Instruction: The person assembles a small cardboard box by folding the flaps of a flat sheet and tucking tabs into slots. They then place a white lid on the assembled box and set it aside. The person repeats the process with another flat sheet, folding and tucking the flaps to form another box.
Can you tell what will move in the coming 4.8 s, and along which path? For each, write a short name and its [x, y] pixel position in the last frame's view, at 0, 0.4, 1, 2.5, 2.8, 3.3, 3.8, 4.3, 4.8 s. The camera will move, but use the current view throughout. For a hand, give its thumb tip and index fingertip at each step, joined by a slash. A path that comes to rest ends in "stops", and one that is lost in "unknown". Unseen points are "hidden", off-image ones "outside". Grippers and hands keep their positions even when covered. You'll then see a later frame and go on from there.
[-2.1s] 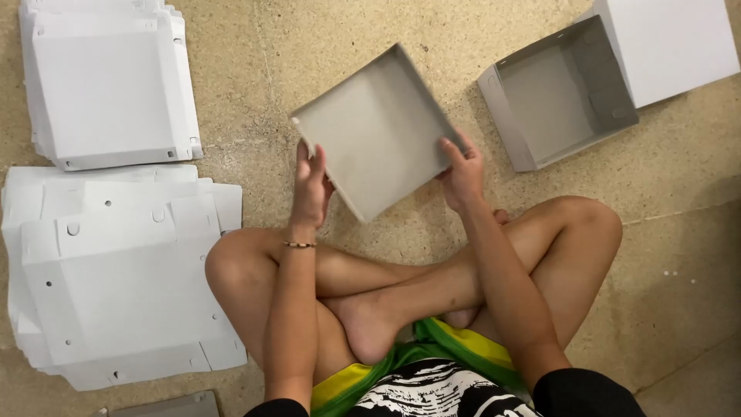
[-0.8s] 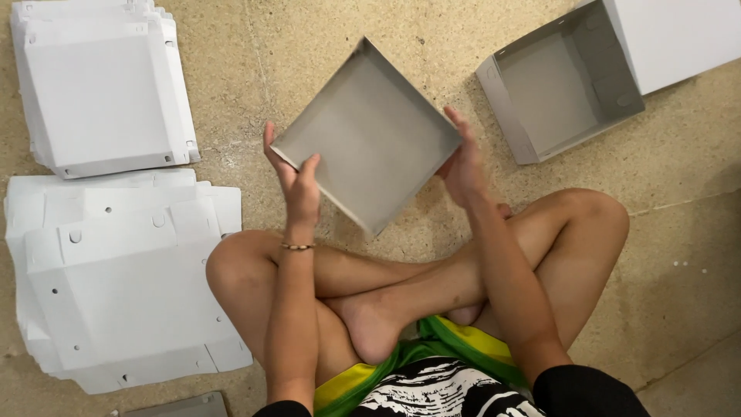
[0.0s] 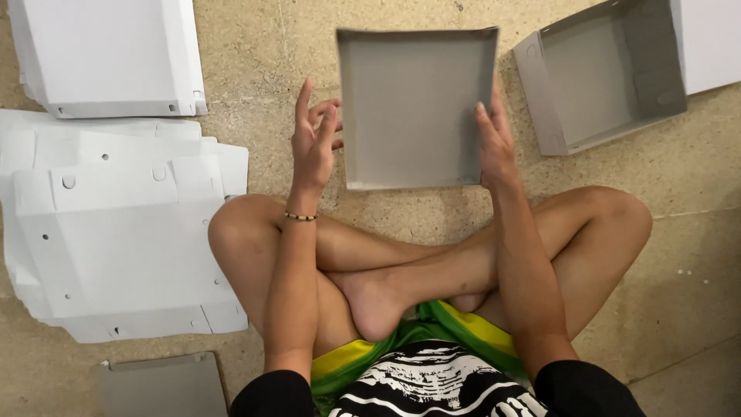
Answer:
white box lid with grey inside: [417, 110] [445, 85] [570, 83] [609, 75] [642, 73] [471, 68] [396, 200] [399, 124] [380, 105]
cardboard box base with grey inside: [600, 75] [600, 75] [600, 75] [398, 143] [423, 254] stops
left hand: [331, 114]/[306, 81] [371, 150]/[367, 150] [423, 161]/[408, 128] [334, 189]/[340, 188] [406, 223]/[392, 171] [490, 180]/[458, 143] [346, 188]/[344, 170] [355, 178]/[324, 140] [336, 151]/[306, 125]
right hand: [476, 109]/[490, 73] [499, 98]/[521, 62] [632, 121]/[642, 119] [649, 136]/[625, 126] [648, 156]/[710, 155] [424, 218]/[467, 179] [455, 196]/[455, 172] [455, 128]/[461, 119] [435, 106]/[453, 94]

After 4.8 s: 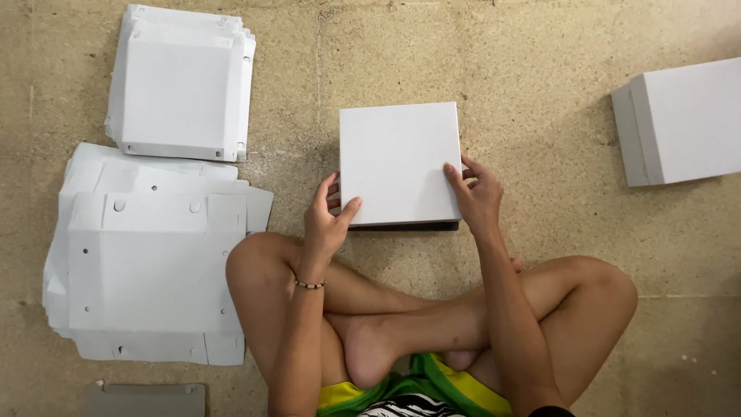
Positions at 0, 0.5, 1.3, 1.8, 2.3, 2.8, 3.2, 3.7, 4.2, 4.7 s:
white box lid with grey inside: [399, 163] [402, 166] [408, 176] [411, 171] [413, 163] [413, 162] [414, 170] [415, 173] [418, 200] [411, 201]
left hand: [359, 197]/[335, 174] [361, 195]/[336, 171] [363, 205]/[343, 186] [367, 213]/[353, 210] [369, 211]/[351, 199] [370, 212]/[354, 196] [391, 213]/[355, 184] [376, 206]/[345, 177] [376, 208]/[369, 167] [432, 220]/[422, 186]
right hand: [446, 168]/[462, 160] [448, 172]/[463, 168] [450, 192]/[463, 186] [456, 206]/[465, 211] [460, 203]/[464, 203] [460, 203]/[465, 202] [445, 220]/[461, 210] [442, 236]/[456, 241] [440, 202]/[458, 167] [437, 210]/[455, 180]

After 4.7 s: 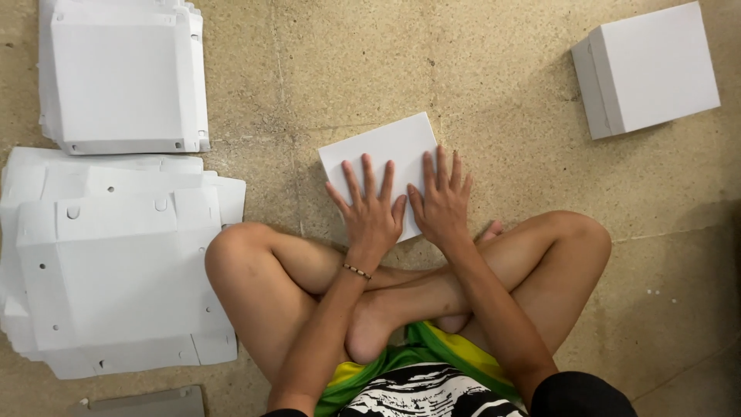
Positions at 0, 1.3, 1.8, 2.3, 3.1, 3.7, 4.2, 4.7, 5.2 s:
white box lid with grey inside: [382, 180] [387, 190] [385, 191] [393, 174] [381, 192] [395, 179] [401, 194] [401, 189] [397, 187]
left hand: [405, 197]/[391, 162] [369, 186]/[336, 158] [361, 176]/[328, 160] [362, 175]/[302, 153] [377, 188]/[326, 144] [353, 187]/[325, 171] [345, 171]/[317, 153] [350, 172]/[329, 168] [350, 183]/[307, 166]
right hand: [409, 187]/[424, 154] [391, 150]/[401, 115] [430, 170]/[439, 189] [442, 184]/[447, 181] [434, 167]/[440, 152] [437, 178]/[485, 153] [437, 171]/[442, 138] [431, 169]/[443, 144] [447, 168]/[439, 147]

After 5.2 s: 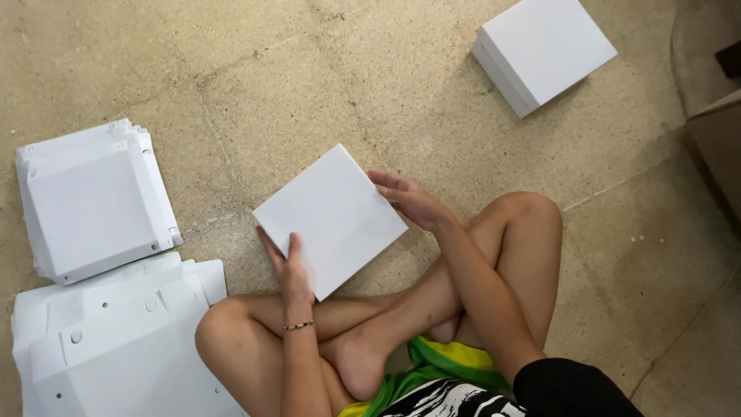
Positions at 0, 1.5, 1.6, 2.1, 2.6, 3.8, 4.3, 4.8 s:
white box lid with grey inside: [330, 220] [461, 89] [462, 88] [475, 73] stops
flat white die-cut cardboard sheet: [133, 371] [133, 371] [133, 371] [133, 371] [133, 371] [140, 397] [135, 413] [252, 218]
left hand: [295, 230]/[257, 228] [373, 240]/[313, 211] [373, 239]/[314, 210] [366, 243]/[309, 211] [199, 330]/[174, 327] outside outside [181, 345]/[201, 344]
right hand: [377, 191]/[369, 176] [477, 120]/[479, 131] [478, 120]/[481, 132] [393, 196]/[390, 194] [339, 241]/[340, 238] [173, 328]/[163, 268] [179, 282]/[180, 267] [335, 149]/[314, 151]

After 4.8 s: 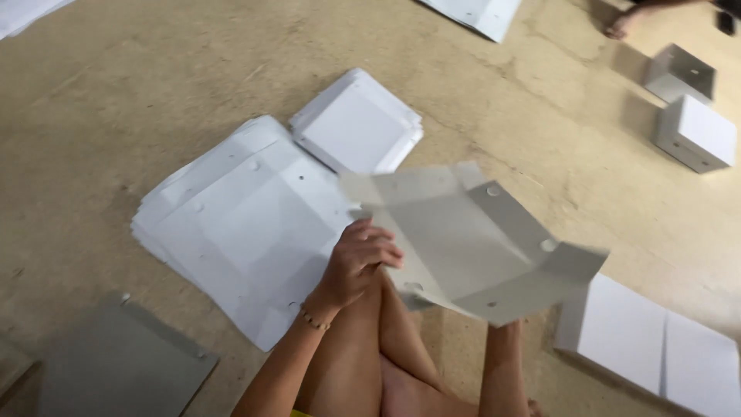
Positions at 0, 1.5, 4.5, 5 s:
flat white die-cut cardboard sheet: [469, 243] [494, 265] [543, 316] [543, 316]
left hand: [396, 256]/[401, 269] [479, 263]/[472, 235] unknown
right hand: [524, 264]/[505, 251] [478, 303]/[501, 290] outside unknown

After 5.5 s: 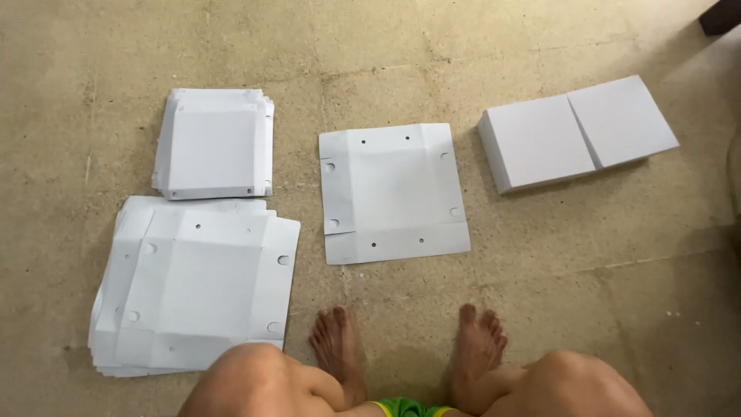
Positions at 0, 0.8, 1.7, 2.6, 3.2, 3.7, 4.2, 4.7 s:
flat white die-cut cardboard sheet: [393, 192] [389, 200] [382, 199] [391, 209] stops
left hand: [317, 404]/[307, 386] [380, 249]/[366, 227] [366, 172]/[355, 148] [361, 205]/[348, 183] [390, 236]/[386, 213] [378, 232]/[372, 212] stops
right hand: [573, 334]/[592, 318] [400, 250]/[408, 226] [403, 169]/[414, 148] [422, 203]/[432, 182] [399, 232]/[401, 208] [407, 236]/[412, 210] [436, 226]/[447, 202] [396, 236]/[399, 209]

